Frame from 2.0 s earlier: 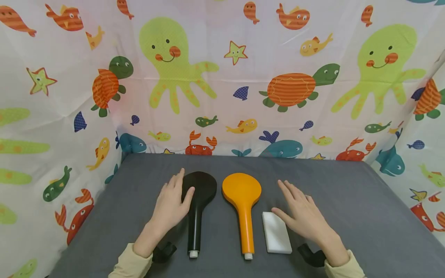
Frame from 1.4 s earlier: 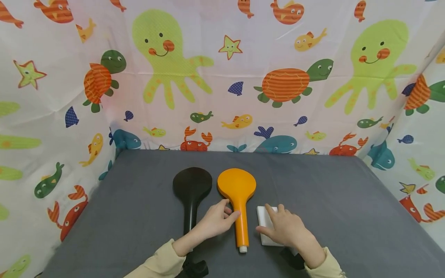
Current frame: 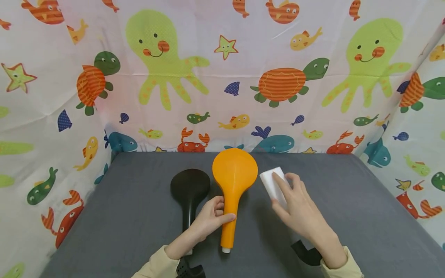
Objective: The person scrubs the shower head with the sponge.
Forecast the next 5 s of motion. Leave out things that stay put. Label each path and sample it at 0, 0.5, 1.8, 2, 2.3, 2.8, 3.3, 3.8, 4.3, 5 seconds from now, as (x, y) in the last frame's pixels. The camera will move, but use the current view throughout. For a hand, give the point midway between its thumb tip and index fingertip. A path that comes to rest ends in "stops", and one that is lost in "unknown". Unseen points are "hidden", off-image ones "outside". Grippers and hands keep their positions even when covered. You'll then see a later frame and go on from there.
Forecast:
orange shower head: (233, 185) (244, 189) (242, 179) (243, 181) (242, 179) (240, 178) (236, 177) (243, 177) (238, 175) (230, 177)
white sponge: (276, 186) (239, 177) (228, 182) (242, 164) (256, 157) (273, 149) (250, 163) (226, 173) (233, 170) (238, 176)
left hand: (236, 207) (242, 210) (238, 204) (239, 204) (239, 204) (238, 202) (236, 198) (239, 202) (237, 199) (233, 196)
right hand: (272, 189) (241, 187) (237, 189) (248, 174) (255, 170) (267, 161) (254, 177) (236, 182) (242, 179) (245, 184)

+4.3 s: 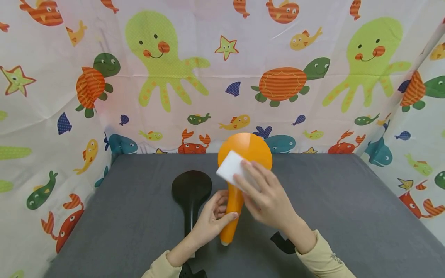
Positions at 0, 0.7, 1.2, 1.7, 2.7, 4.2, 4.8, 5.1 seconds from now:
orange shower head: (240, 176) (232, 178) (232, 178) (236, 179) (238, 176) (246, 184) stops
white sponge: (236, 171) (241, 177) (240, 178) (269, 154) (279, 157) (282, 153) (238, 176) (254, 162)
left hand: (239, 201) (235, 198) (235, 200) (238, 203) (233, 198) (231, 200) (229, 199) (229, 198)
right hand: (244, 180) (248, 185) (248, 187) (268, 159) (282, 157) (281, 156) (243, 186) (251, 176)

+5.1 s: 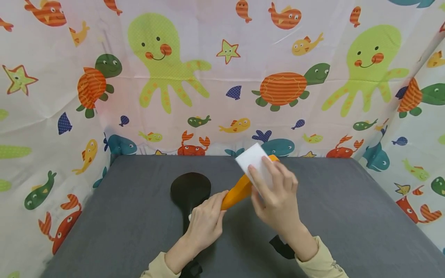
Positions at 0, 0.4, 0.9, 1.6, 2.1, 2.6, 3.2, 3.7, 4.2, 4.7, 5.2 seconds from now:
orange shower head: (245, 185) (246, 183) (240, 179) (235, 186) (243, 191) (246, 192) (246, 193) (242, 186) (238, 185) (235, 180) (228, 172)
white sponge: (255, 164) (241, 178) (243, 185) (241, 177) (251, 167) (267, 157) (262, 158) (247, 176) (245, 184) (245, 181) (229, 230)
left hand: (229, 200) (231, 202) (234, 200) (231, 200) (242, 208) (245, 211) (244, 209) (241, 204) (238, 202) (233, 197) (227, 191)
right hand: (252, 179) (247, 188) (253, 190) (246, 187) (252, 177) (261, 165) (257, 166) (250, 183) (247, 192) (243, 194) (236, 231)

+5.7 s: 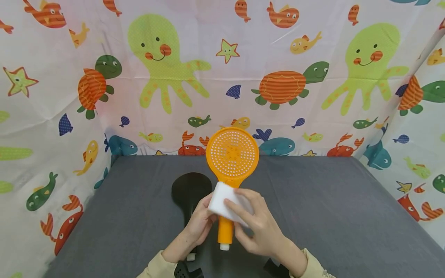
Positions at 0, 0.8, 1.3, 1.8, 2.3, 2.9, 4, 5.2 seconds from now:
orange shower head: (231, 171) (218, 170) (230, 175) (225, 172) (232, 177) (218, 172) stops
white sponge: (229, 204) (224, 228) (243, 188) (229, 223) (256, 173) (221, 244) (226, 210) (222, 208)
right hand: (233, 212) (232, 232) (247, 196) (236, 224) (253, 186) (228, 245) (231, 217) (228, 217)

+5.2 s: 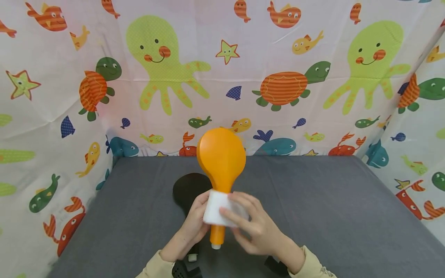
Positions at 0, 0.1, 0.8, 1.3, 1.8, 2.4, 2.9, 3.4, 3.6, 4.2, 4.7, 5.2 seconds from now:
orange shower head: (222, 172) (219, 172) (220, 173) (225, 173) (225, 174) (224, 173) (218, 169) (221, 173) (223, 176) (241, 191) (242, 196) (243, 199)
white sponge: (224, 209) (221, 232) (220, 238) (230, 196) (235, 198) (242, 201) (232, 230) (234, 216) (237, 236) (280, 216) (275, 229) (274, 230)
left hand: (226, 194) (224, 191) (224, 191) (227, 193) (227, 192) (227, 193) (222, 189) (226, 191) (227, 193) (245, 201) (247, 204) (248, 208)
right hand: (230, 218) (228, 233) (228, 238) (232, 210) (236, 210) (243, 199) (232, 224) (236, 216) (238, 235) (279, 215) (272, 227) (270, 230)

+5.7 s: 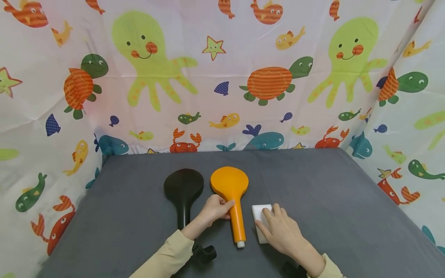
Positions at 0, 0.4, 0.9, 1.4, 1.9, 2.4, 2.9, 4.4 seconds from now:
black shower head: (184, 197) (184, 197) (184, 197) (182, 200) (182, 188) (205, 177) (209, 182) (207, 180)
white sponge: (264, 222) (263, 224) (263, 224) (261, 222) (255, 200) (189, 184) (220, 144) (187, 174)
left hand: (233, 207) (208, 191) (177, 206) (186, 213) (189, 201) (201, 196) (205, 198) (204, 200)
right hand: (260, 219) (262, 210) (256, 216) (255, 220) (250, 200) (193, 192) (216, 157) (193, 181)

